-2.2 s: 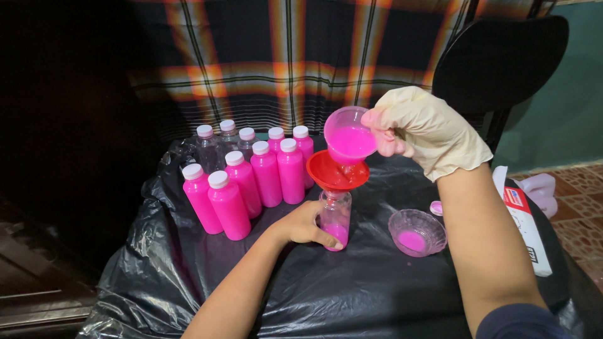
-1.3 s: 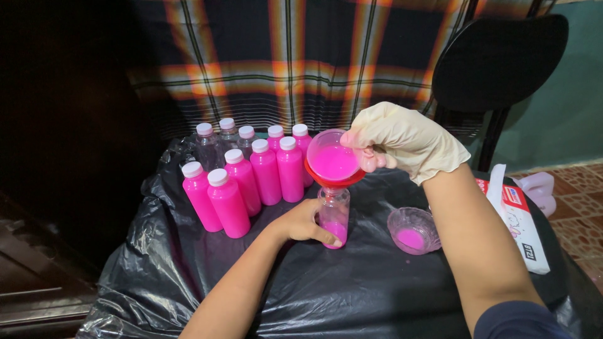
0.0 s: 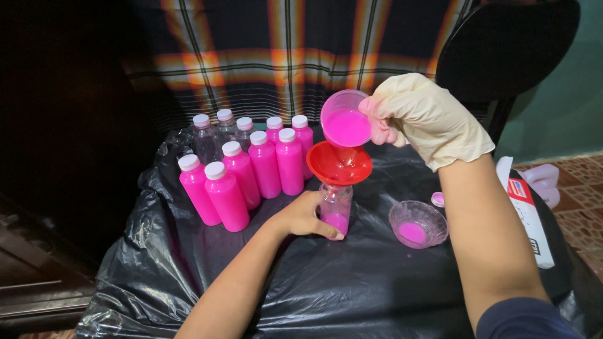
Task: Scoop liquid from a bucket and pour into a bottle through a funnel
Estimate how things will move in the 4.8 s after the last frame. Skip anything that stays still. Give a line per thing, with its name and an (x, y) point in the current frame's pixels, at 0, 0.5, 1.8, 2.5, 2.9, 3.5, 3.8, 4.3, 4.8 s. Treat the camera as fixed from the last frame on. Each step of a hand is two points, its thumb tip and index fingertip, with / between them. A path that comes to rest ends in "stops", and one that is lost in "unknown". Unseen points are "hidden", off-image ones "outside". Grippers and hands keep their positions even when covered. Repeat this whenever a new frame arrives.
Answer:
right hand: (365, 113)/(374, 125) (362, 111)/(374, 125) (354, 114)/(365, 126) (356, 114)/(362, 124) (353, 116)/(362, 127) stops

